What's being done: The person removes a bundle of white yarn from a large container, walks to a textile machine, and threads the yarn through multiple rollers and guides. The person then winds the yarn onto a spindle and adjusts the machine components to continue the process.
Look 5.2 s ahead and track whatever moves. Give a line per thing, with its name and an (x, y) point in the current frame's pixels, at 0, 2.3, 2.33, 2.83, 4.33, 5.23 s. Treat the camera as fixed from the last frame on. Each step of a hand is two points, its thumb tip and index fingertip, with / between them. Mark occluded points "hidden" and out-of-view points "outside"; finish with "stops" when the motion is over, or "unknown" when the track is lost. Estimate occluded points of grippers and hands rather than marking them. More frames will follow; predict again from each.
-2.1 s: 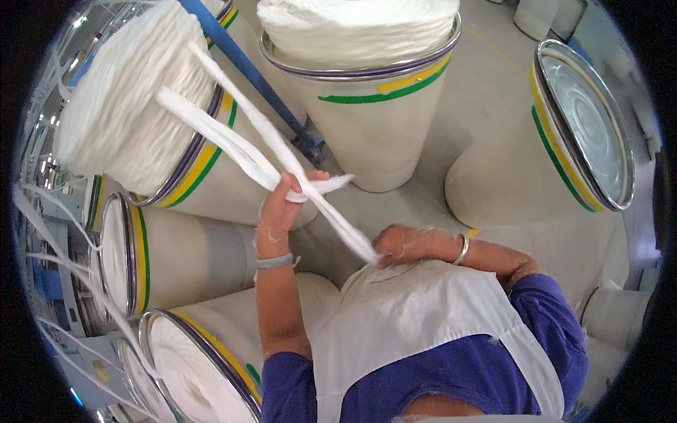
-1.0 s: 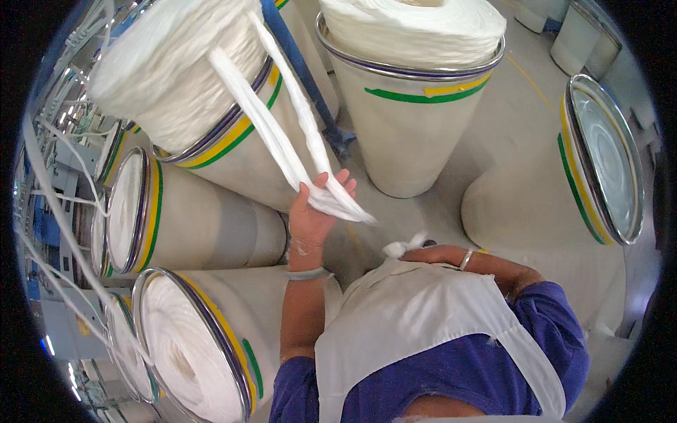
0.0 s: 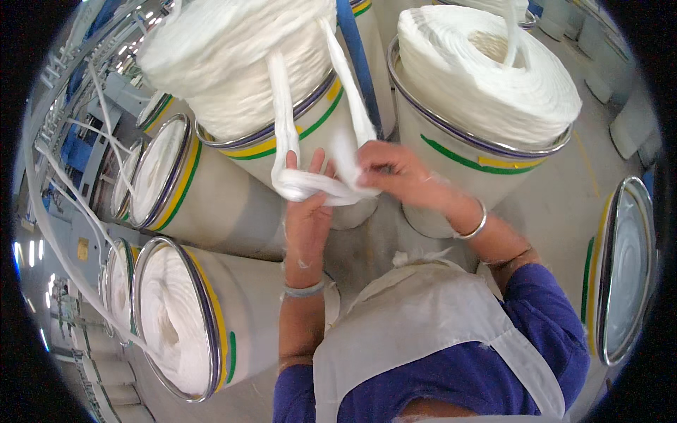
pair of white sliver strands: (317, 182) (372, 205) (370, 199) (379, 163) (319, 104) (270, 319)
thin wooden stick: hidden (370, 105) (373, 138) (313, 165) hidden hidden
left hand: (324, 196)/(297, 154) (339, 179)/(319, 147) (338, 179)/(318, 148) (342, 182)/(328, 157) (360, 118)/(331, 101) outside
right hand: (365, 182)/(359, 173) outside/(325, 14) (347, 7)/(313, 28) (256, 142)/(260, 147) (333, 82)/(334, 81) unknown

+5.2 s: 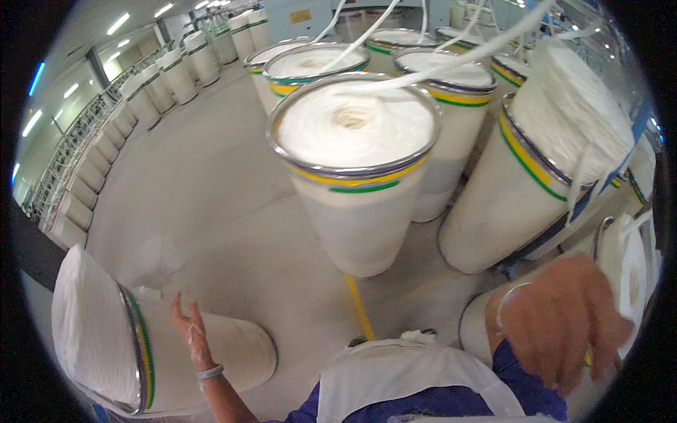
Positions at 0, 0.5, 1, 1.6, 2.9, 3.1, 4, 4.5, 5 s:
striped cream sliver can: (358, 188) (351, 184) (343, 191) (332, 231) (329, 313) stops
coiled bundle of white sliver: (354, 125) (354, 125) (349, 130) (329, 170) (327, 261) (334, 262) (333, 156) (331, 151) (304, 179)
striped can heaped with sliver: (159, 344) (159, 344) (163, 326) (166, 321) (192, 349) stops
left hand: (194, 303)/(180, 295) (147, 384)/(139, 383) (160, 352)/(153, 356) (202, 308)/(181, 310) (336, 403)/(343, 335) (338, 394)/(342, 365) (342, 219)/(311, 200) (349, 238)/(315, 209) (303, 279)/(299, 257)
right hand: (632, 308)/(599, 358) (284, 178)/(295, 151) (311, 199)/(316, 178) (364, 258)/(389, 241) (323, 361)/(332, 356) (342, 359)/(348, 352) (317, 369)/(326, 347) (321, 249)/(322, 252) (337, 216)/(339, 220)

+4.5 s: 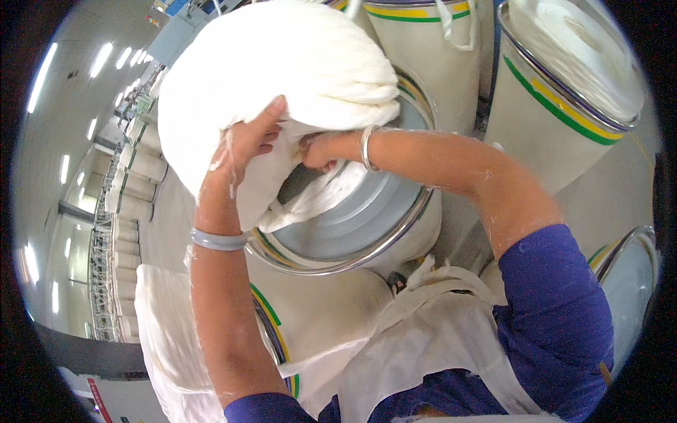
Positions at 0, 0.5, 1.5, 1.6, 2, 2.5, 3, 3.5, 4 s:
coiled bundle of white sliver: (270, 90) (263, 124) (121, 349) (133, 359) (145, 399) stops
loose length of white sliver: (317, 199) (317, 199) (317, 199) (317, 199) (317, 199) (313, 222) (329, 259) (303, 243) (285, 291)
white sliver ends: hidden hidden (266, 366) (266, 366) (266, 366) (268, 356) (250, 317) (234, 298) (223, 344)
left hand: (285, 102)/(275, 122) (297, 175)/(291, 169) (129, 378)/(130, 375) (143, 396)/(144, 394) outside (300, 356)/(273, 338) (212, 336)/(215, 319) (183, 344)/(182, 301) (172, 371)/(171, 330)
right hand: (312, 163)/(316, 166) (306, 130)/(311, 134) (190, 397)/(191, 386) (201, 407)/(201, 396) (200, 301)/(194, 279) (308, 272)/(312, 258) (341, 334)/(326, 320) (300, 278)/(315, 256) (227, 307)/(200, 314)

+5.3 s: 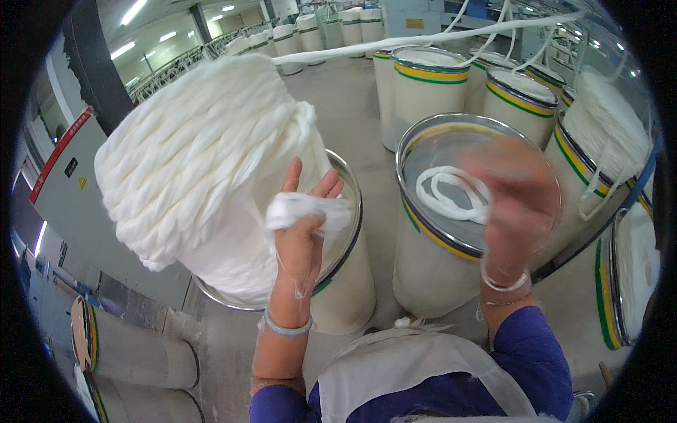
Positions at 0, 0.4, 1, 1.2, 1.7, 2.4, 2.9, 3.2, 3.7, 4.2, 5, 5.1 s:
thin wooden stick: (605, 373) (485, 294) (275, 157) hidden hidden hidden outside hidden hidden hidden hidden hidden
striped cream sliver can: (455, 217) (455, 217) (455, 217) (455, 217) (455, 217) (455, 217) (455, 217) (455, 217) (455, 217) (499, 232) (521, 363) (518, 374)
coiled bundle of white sliver: (190, 153) (190, 153) (190, 153) (190, 153) (190, 153) (190, 153) (190, 153) (202, 153) (283, 136) (314, 125) (429, 95) (451, 94)
striped can heaped with sliver: (296, 249) (296, 249) (296, 249) (296, 249) (296, 249) (296, 249) (303, 252) (300, 260) (362, 260) (379, 263) (456, 226) (464, 227)
loose length of white sliver: (455, 196) (455, 196) (455, 196) (455, 196) (455, 196) (455, 196) (455, 196) (455, 196) (474, 209) (489, 264) (491, 349) (487, 368)
white sliver ends: (305, 211) (302, 210) (293, 223) (286, 224) (269, 227) (303, 241) (283, 268) hidden hidden hidden hidden hidden
left hand: (319, 211)/(293, 160) (318, 199)/(296, 156) (344, 220)/(333, 196) (333, 229)/(325, 208) (330, 219)/(329, 225) (361, 261)/(347, 216) (241, 317)/(247, 302) (257, 324)/(270, 313) (346, 320)/(364, 280) (361, 333)/(375, 291) (460, 268)/(475, 244) (447, 259)/(459, 236)

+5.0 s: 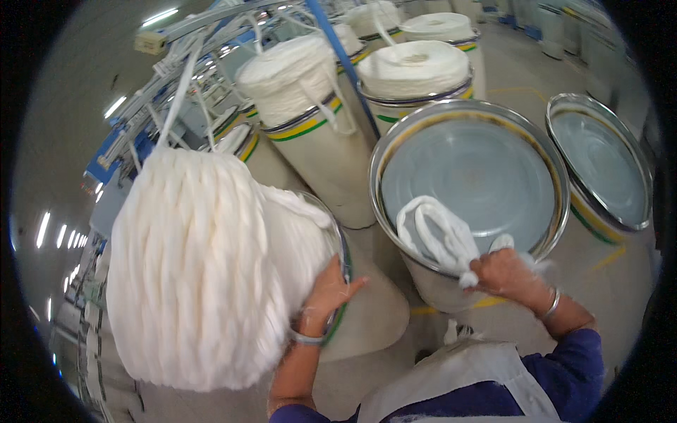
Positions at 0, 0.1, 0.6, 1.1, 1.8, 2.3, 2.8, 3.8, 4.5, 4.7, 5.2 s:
striped cream sliver can: (465, 206) (476, 206) (523, 206) (525, 207) (559, 197) (559, 190) hidden hidden hidden hidden hidden
coiled bundle of white sliver: (190, 270) (196, 246) (260, 141) hidden hidden hidden hidden hidden hidden hidden hidden
striped can heaped with sliver: (323, 280) (326, 273) (400, 243) hidden hidden hidden hidden hidden hidden hidden hidden
empty striped sliver can: (592, 180) (592, 180) (592, 180) (601, 182) (610, 194) (623, 198) hidden hidden hidden hidden hidden
loose length of white sliver: (450, 243) (468, 243) (542, 234) (610, 200) (603, 175) (622, 178) (555, 333) hidden hidden hidden hidden
left hand: (365, 280)/(344, 261) (354, 292)/(334, 276) (369, 272)/(345, 241) (536, 284)/(559, 250) (560, 224)/(569, 204) (567, 190)/(561, 175) (609, 253)/(620, 254) unknown
right hand: (467, 294)/(483, 274) (483, 292)/(502, 270) (572, 217)/(580, 217) (621, 195)/(622, 194) (610, 178)/(615, 178) (625, 180)/(626, 179) (568, 331)/(569, 333) unknown

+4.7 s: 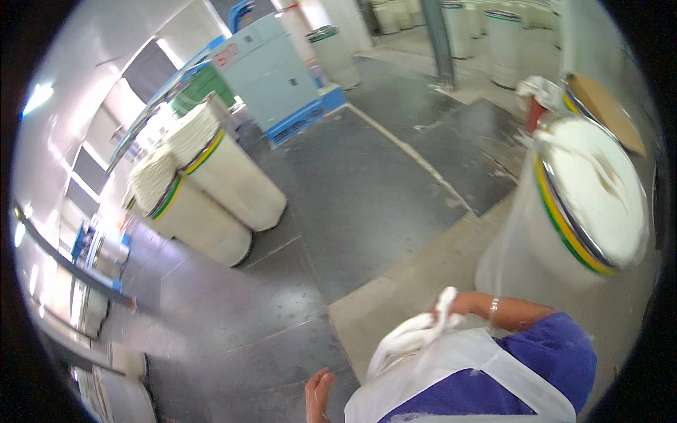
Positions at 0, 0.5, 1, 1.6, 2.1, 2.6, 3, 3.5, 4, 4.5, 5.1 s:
loose length of white sliver: (415, 333) (350, 217) hidden hidden hidden hidden hidden hidden hidden hidden hidden
striped can heaped with sliver: (227, 169) (227, 169) (227, 169) (209, 169) (192, 185) (186, 191) (180, 194) (178, 192) (195, 183) hidden hidden
left hand: (332, 373)/(328, 369) (305, 189)/(307, 187) (261, 168)/(262, 173) (223, 122)/(221, 123) (221, 124)/(216, 122) (208, 129)/(205, 129) (199, 135)/(196, 135) (184, 145)/(183, 145) (176, 148)/(175, 149) (198, 119)/(198, 118) (245, 116)/(246, 118)
right hand: (441, 324)/(431, 323) (365, 209)/(367, 218) (299, 153)/(302, 162) (266, 117)/(269, 120) (211, 101)/(209, 103) (178, 124)/(176, 125) (172, 119)/(171, 122) (192, 127)/(191, 129) (184, 147)/(181, 147) (238, 132)/(240, 132) (250, 112)/(253, 113)

